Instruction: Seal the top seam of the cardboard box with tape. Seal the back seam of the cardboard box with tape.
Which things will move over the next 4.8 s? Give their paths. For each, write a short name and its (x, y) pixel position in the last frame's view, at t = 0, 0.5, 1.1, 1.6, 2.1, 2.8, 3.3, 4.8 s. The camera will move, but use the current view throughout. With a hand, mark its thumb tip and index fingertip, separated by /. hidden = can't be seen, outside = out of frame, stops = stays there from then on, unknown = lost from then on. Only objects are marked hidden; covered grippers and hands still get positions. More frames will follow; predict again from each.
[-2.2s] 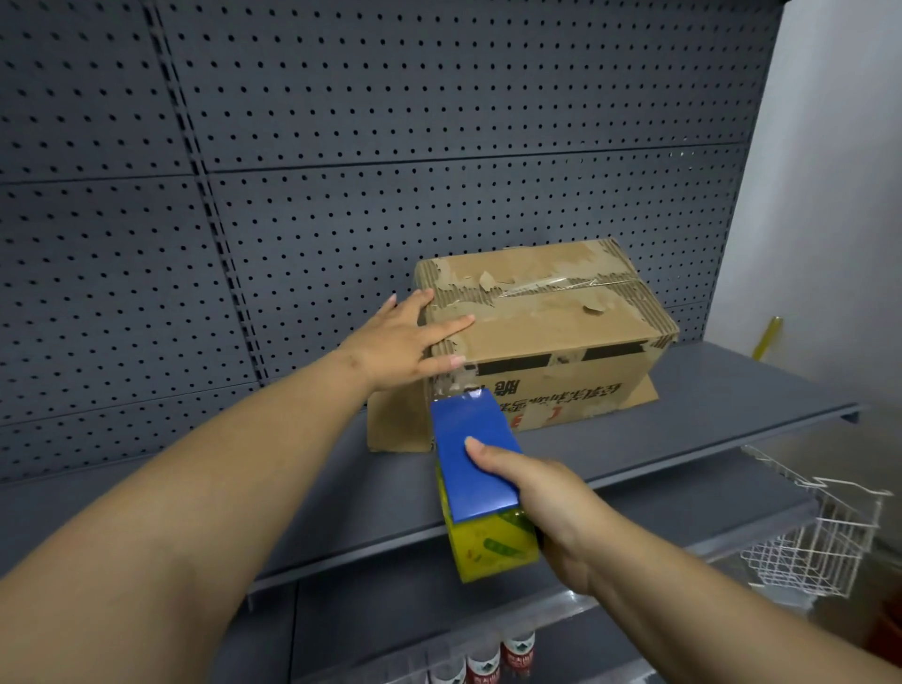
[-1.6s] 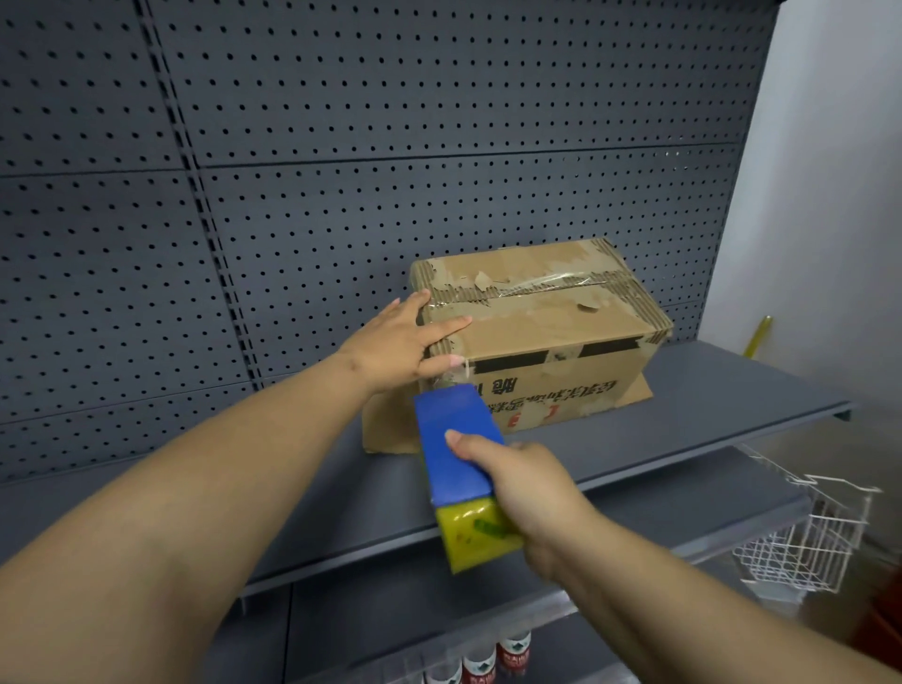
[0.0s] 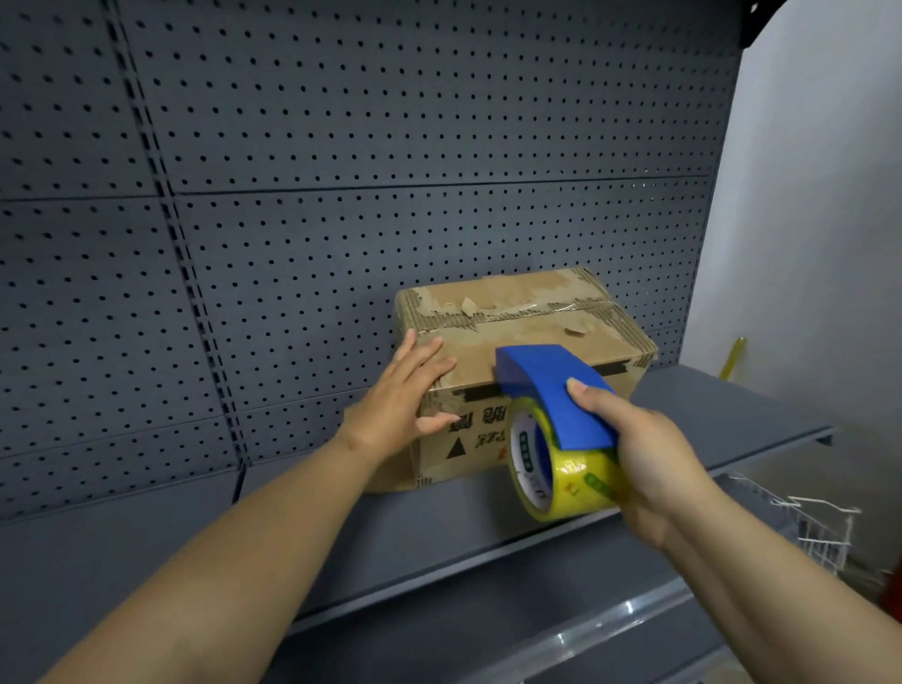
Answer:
blue tape dispenser with yellow tape roll: (560, 430) (528, 395) (588, 331) (661, 273) (732, 254) (694, 244) (706, 247) (676, 279)
left hand: (455, 414)/(451, 353) (456, 388)/(446, 349) (460, 379)/(446, 337) (563, 215)/(582, 260) (618, 223)/(628, 222) (596, 206)/(611, 196) (594, 197)/(599, 188) (578, 269)/(544, 282)
right hand: (559, 386)/(548, 414) (533, 356)/(516, 372) (612, 298)/(576, 304) (679, 259)/(650, 268) (754, 265)/(716, 278) (707, 237)/(673, 250) (736, 237)/(671, 255) (681, 255)/(647, 275)

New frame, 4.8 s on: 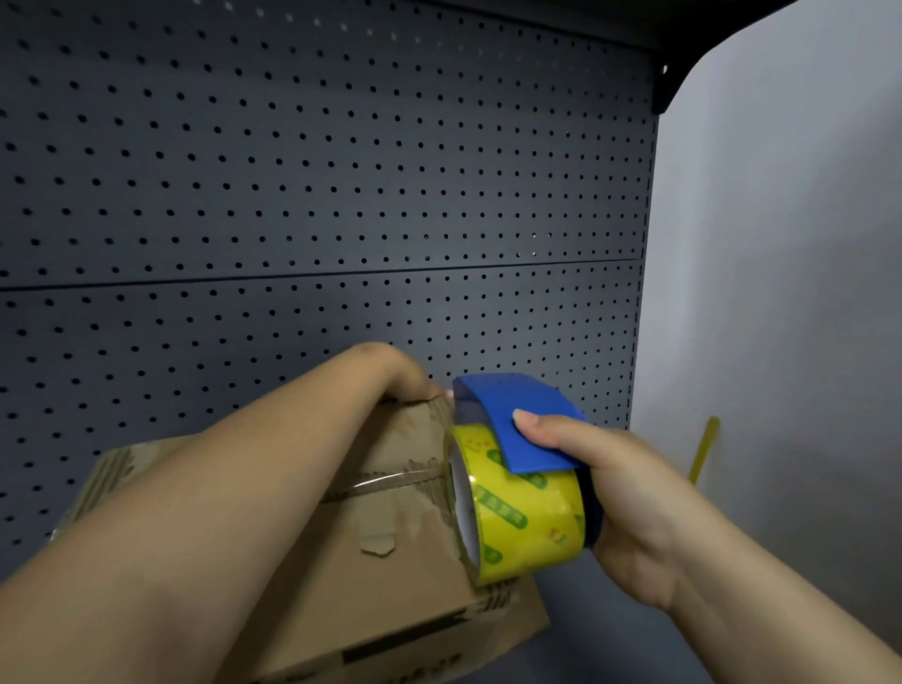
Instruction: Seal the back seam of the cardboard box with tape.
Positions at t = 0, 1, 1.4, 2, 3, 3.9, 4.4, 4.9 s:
blue tape dispenser with yellow tape roll: (520, 471) (580, 577) outside outside outside outside outside outside
left hand: (448, 390)/(412, 402) (464, 395)/(451, 409) (456, 393)/(431, 424) (474, 430)/(503, 433) (480, 462)/(462, 431) (498, 524)/(498, 508) (498, 525)/(495, 507) (507, 531)/(501, 507)
right hand: (514, 439)/(486, 449) (583, 556)/(519, 547) outside outside outside outside/(630, 662) outside/(644, 643) outside

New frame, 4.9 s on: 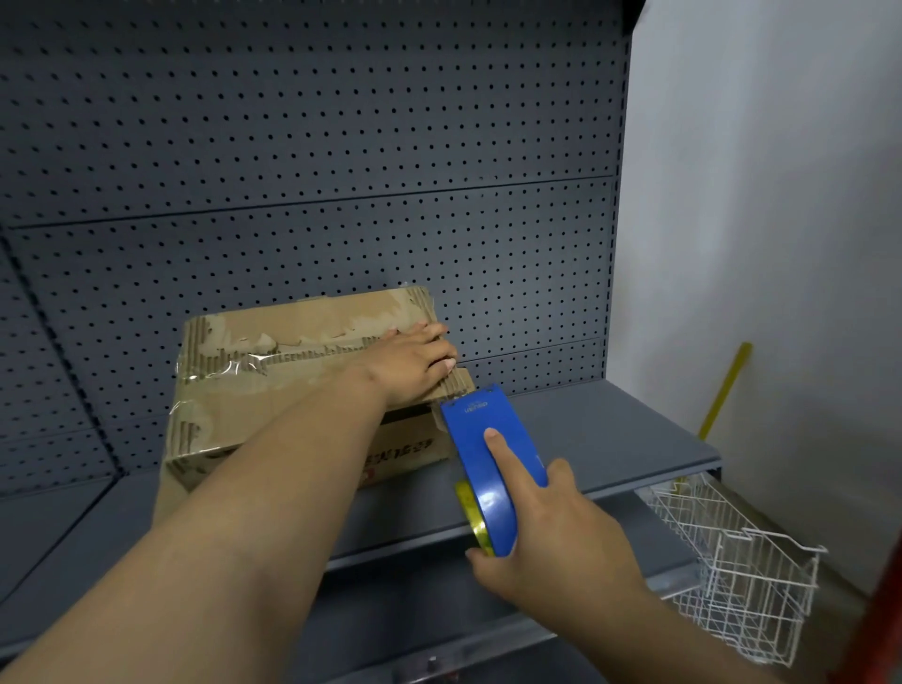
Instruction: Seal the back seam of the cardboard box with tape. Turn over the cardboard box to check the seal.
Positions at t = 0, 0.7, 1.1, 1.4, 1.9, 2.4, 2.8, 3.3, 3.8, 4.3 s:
blue tape dispenser with yellow tape roll: (493, 468) (482, 475) (487, 474) (500, 460) (505, 460) (538, 428) (537, 371) (515, 362) (519, 387) (520, 414)
left hand: (452, 359)/(457, 353) (449, 363)/(456, 354) (446, 361)/(452, 355) (446, 362)/(452, 356) (445, 362)/(450, 355) (450, 365)/(452, 351) (456, 396)/(442, 368) (469, 414)/(455, 339) (460, 336)/(440, 306) (406, 310)/(408, 328)
right hand: (466, 541)/(488, 418) (460, 486)/(458, 394) (451, 466)/(450, 393) (457, 462)/(448, 396) (458, 460)/(450, 416) (505, 424)/(506, 359) (509, 381)/(521, 318) (487, 365)/(510, 324) (515, 415)/(512, 368) (480, 332)/(493, 322)

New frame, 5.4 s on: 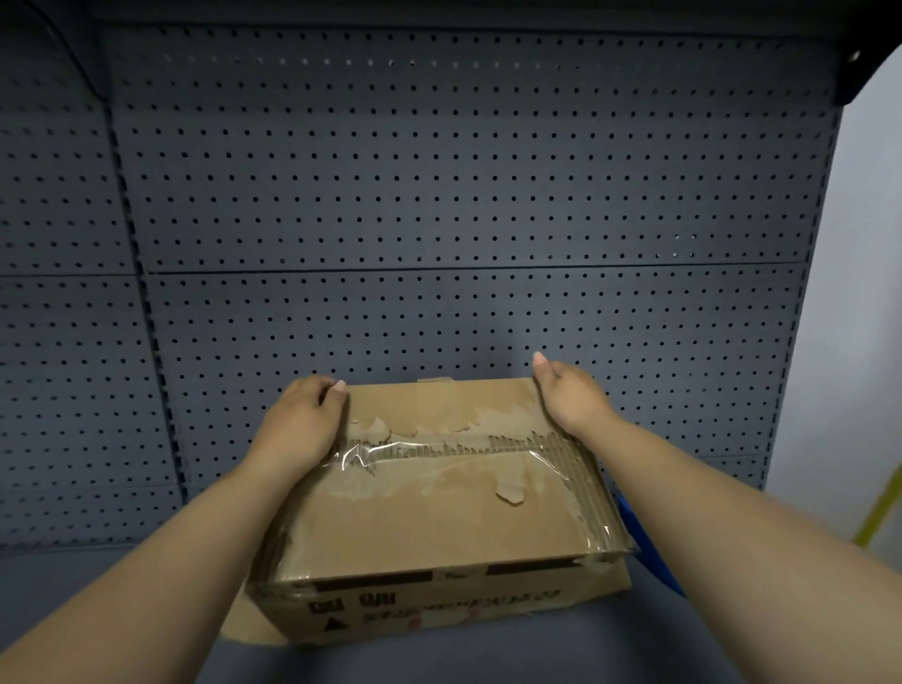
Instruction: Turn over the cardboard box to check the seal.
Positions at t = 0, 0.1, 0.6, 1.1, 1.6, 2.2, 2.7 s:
brown cardboard box: (441, 505) (439, 506) (447, 508) (452, 614) (454, 652) (414, 538) (415, 519)
left hand: (340, 379)/(336, 379) (336, 376)/(336, 381) (313, 367)/(314, 358) (266, 488)/(246, 508) (225, 569)/(250, 580) (183, 496)/(249, 491) (212, 524)/(274, 503)
right hand: (540, 353)/(538, 395) (537, 352)/(536, 390) (562, 327)/(561, 352) (613, 425)/(602, 448) (645, 597)/(635, 574) (570, 503)/(570, 479) (585, 507)/(556, 500)

